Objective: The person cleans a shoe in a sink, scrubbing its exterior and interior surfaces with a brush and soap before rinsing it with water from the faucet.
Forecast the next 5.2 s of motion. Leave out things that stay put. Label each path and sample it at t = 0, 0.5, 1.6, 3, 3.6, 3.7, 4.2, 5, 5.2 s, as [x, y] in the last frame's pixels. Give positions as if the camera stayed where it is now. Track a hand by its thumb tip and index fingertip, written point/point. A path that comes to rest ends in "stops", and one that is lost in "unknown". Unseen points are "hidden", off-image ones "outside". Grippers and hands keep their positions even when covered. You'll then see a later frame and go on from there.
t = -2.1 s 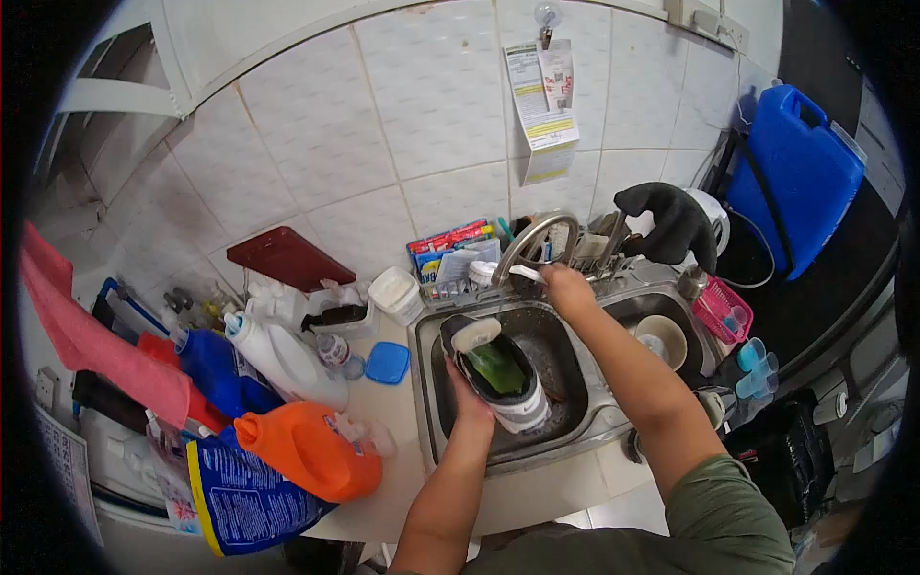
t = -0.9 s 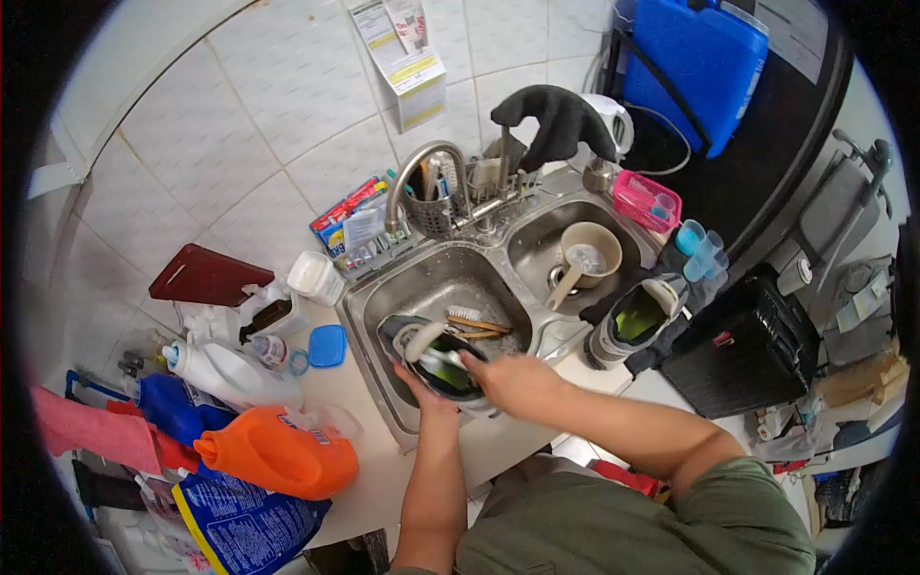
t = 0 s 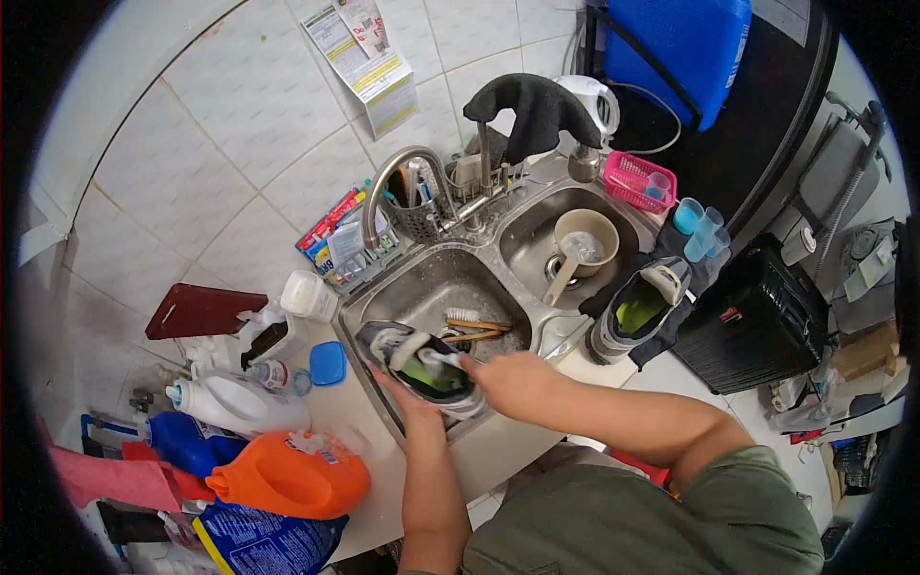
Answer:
grey and white sneaker with green insole: [418, 368] [434, 353] [447, 349] [423, 350] [435, 349] [425, 354] [440, 348] [427, 357] [438, 351]
white scrub brush: [448, 359] [447, 332] [449, 324] [450, 329] [459, 353] [461, 357] [463, 351] [466, 342] [468, 351]
left hand: [374, 360]/[401, 333] [397, 337]/[421, 320] [411, 324]/[434, 307] [381, 330]/[411, 307] [400, 331]/[420, 314] [394, 337]/[416, 322] [395, 332]/[424, 304] [371, 346]/[403, 314] [384, 338]/[419, 304]
right hand: [483, 380]/[463, 355] [469, 349]/[451, 333] [474, 340]/[459, 325] [478, 348]/[468, 334] [465, 350]/[451, 334] [498, 379]/[484, 366] [461, 346]/[448, 325] [504, 366]/[479, 338] [481, 348]/[462, 319]

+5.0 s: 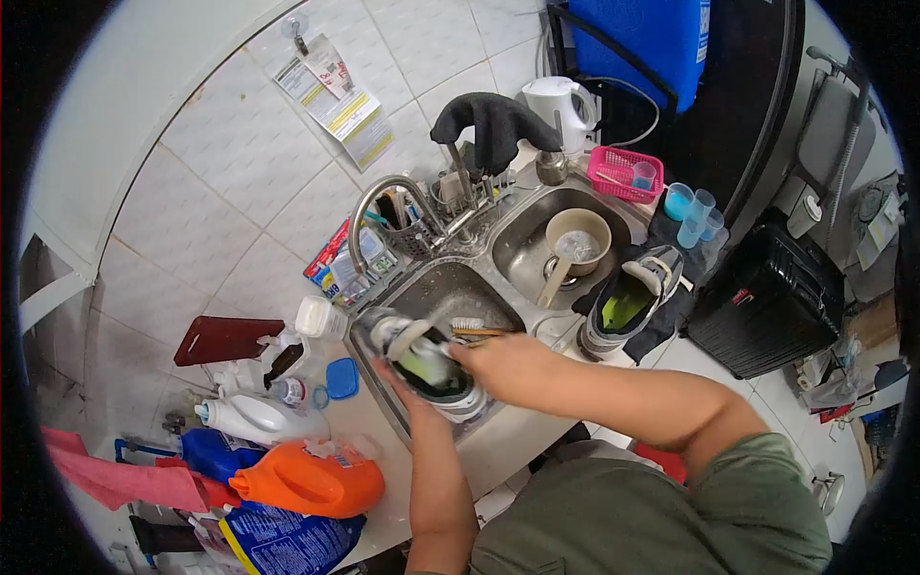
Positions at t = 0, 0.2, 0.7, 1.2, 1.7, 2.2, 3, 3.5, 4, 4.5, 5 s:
white scrub brush: [444, 349] [446, 357] [449, 376] [429, 366] [433, 368] [436, 369] [443, 342] [440, 359] [436, 377] [430, 354] [436, 345]
left hand: [373, 358]/[400, 328] [381, 351]/[412, 317] [367, 373]/[399, 337] [387, 354]/[411, 333] [394, 350]/[420, 327] [374, 352]/[399, 332] [382, 353]/[408, 325] [389, 353]/[410, 327] [390, 352]/[417, 330] [395, 347]/[422, 327] [392, 353]/[418, 322]
right hand: [480, 368]/[458, 345] [462, 354]/[444, 328] [502, 387]/[467, 364] [464, 390]/[449, 367] [459, 375]/[451, 351] [463, 392]/[456, 371] [465, 366]/[460, 348] [442, 367]/[440, 349] [470, 408]/[459, 388] [449, 377]/[447, 361] [461, 371]/[456, 352]

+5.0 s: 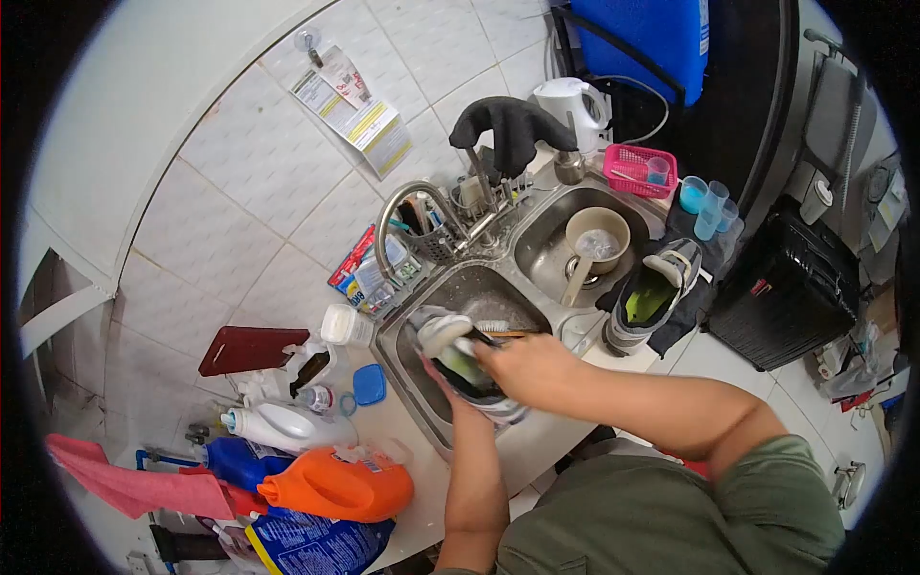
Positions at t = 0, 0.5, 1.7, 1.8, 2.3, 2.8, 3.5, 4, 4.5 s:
grey and white sneaker with green insole: [463, 362] [448, 367] [460, 364] [459, 364] [451, 361] [455, 364] [449, 369] [442, 367] [447, 361]
white scrub brush: [466, 345] [460, 346] [457, 345] [458, 346] [464, 352] [485, 342] [466, 363] [456, 373] [488, 372]
left hand: [421, 356]/[445, 325] [393, 370]/[422, 333] [427, 341]/[431, 329] [427, 339]/[444, 322] [410, 355]/[435, 336] [429, 347]/[449, 326] [418, 356]/[443, 333] [420, 350]/[449, 327] [394, 361]/[421, 329]
right hand: [492, 369]/[486, 351] [493, 372]/[473, 348] [475, 365]/[473, 351] [455, 347]/[459, 338] [489, 376]/[487, 358] [511, 370]/[514, 349] [485, 386]/[484, 364] [482, 399]/[472, 371] [532, 403]/[514, 371]

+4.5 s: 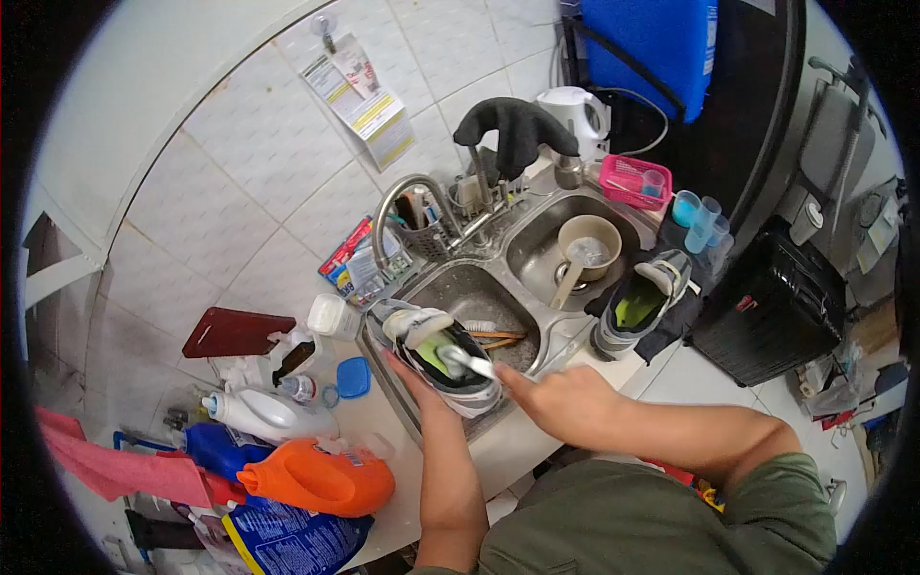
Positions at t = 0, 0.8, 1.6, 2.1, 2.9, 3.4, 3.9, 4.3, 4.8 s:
grey and white sneaker with green insole: [436, 356] [453, 359] [444, 359] [454, 362] [446, 369] [412, 350] [440, 391] [458, 374] [470, 367]
white scrub brush: [480, 367] [472, 338] [467, 342] [457, 339] [449, 351] [451, 365] [476, 371] [478, 381] [476, 366]
left hand: [383, 354]/[411, 323] [403, 349]/[432, 322] [397, 352]/[424, 318] [414, 349]/[433, 328] [398, 356]/[425, 329] [369, 380]/[387, 338] [412, 378]/[450, 348] [401, 377]/[446, 351] [419, 359]/[450, 338]
right hand: [523, 399]/[506, 366] [489, 354]/[482, 337] [487, 368]/[479, 341] [475, 362]/[467, 340] [475, 378]/[468, 352] [485, 395]/[469, 364] [517, 363]/[475, 362] [518, 366]/[487, 367] [514, 357]/[510, 339]

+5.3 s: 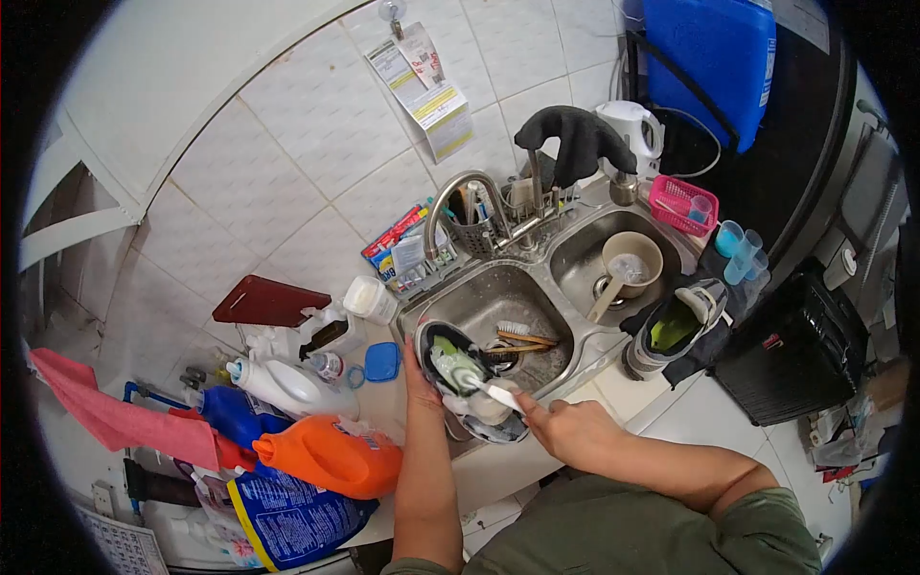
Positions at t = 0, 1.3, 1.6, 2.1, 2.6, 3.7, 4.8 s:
grey and white sneaker with green insole: [467, 382] [487, 395] [488, 391] [492, 390] [492, 389] [494, 392] [504, 391]
white scrub brush: [497, 392] [500, 396] [498, 388] [503, 383] [501, 375] [517, 396] [503, 369]
left hand: [404, 336]/[428, 318] [436, 370]/[462, 354] [435, 368]/[464, 352] [440, 366]/[465, 351] [441, 364]/[466, 353] [440, 366]/[468, 350] [446, 364]/[472, 349]
right hand: [536, 428]/[525, 391] [529, 423]/[520, 398] [526, 414]/[515, 388] [549, 415]/[527, 382] [546, 410]/[523, 375] [549, 420]/[534, 396] [537, 391]/[517, 368]

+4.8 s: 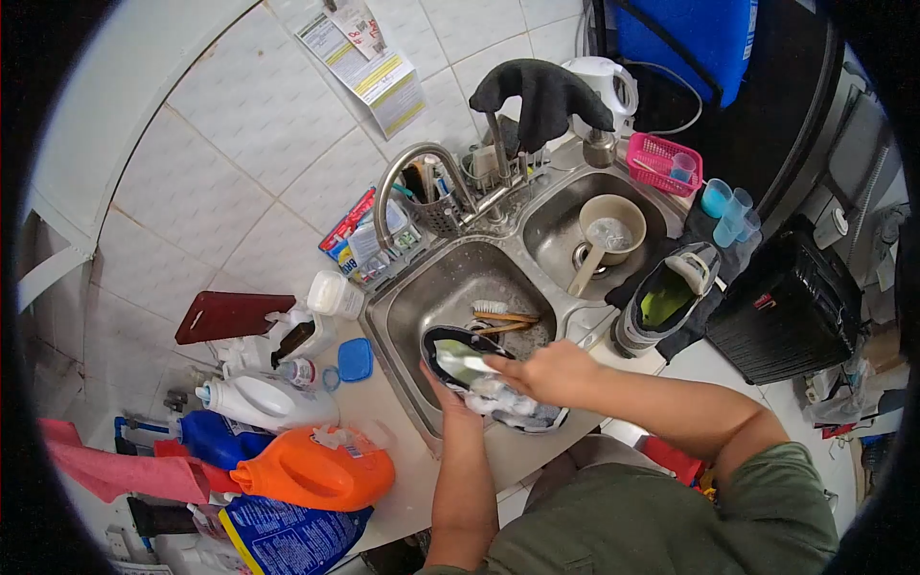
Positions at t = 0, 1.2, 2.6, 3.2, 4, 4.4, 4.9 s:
grey and white sneaker with green insole: [486, 379] [474, 371] [471, 376] [476, 374] [471, 375] [465, 374] [477, 381]
white scrub brush: [479, 364] [475, 357] [470, 368] [483, 379] [465, 358] [466, 368] [489, 381]
right hand: [519, 384]/[495, 360] [512, 389]/[492, 354] [510, 398]/[492, 368] [529, 403]/[502, 370] [500, 377]/[488, 355] [516, 391]/[483, 363] [519, 391]/[505, 380]

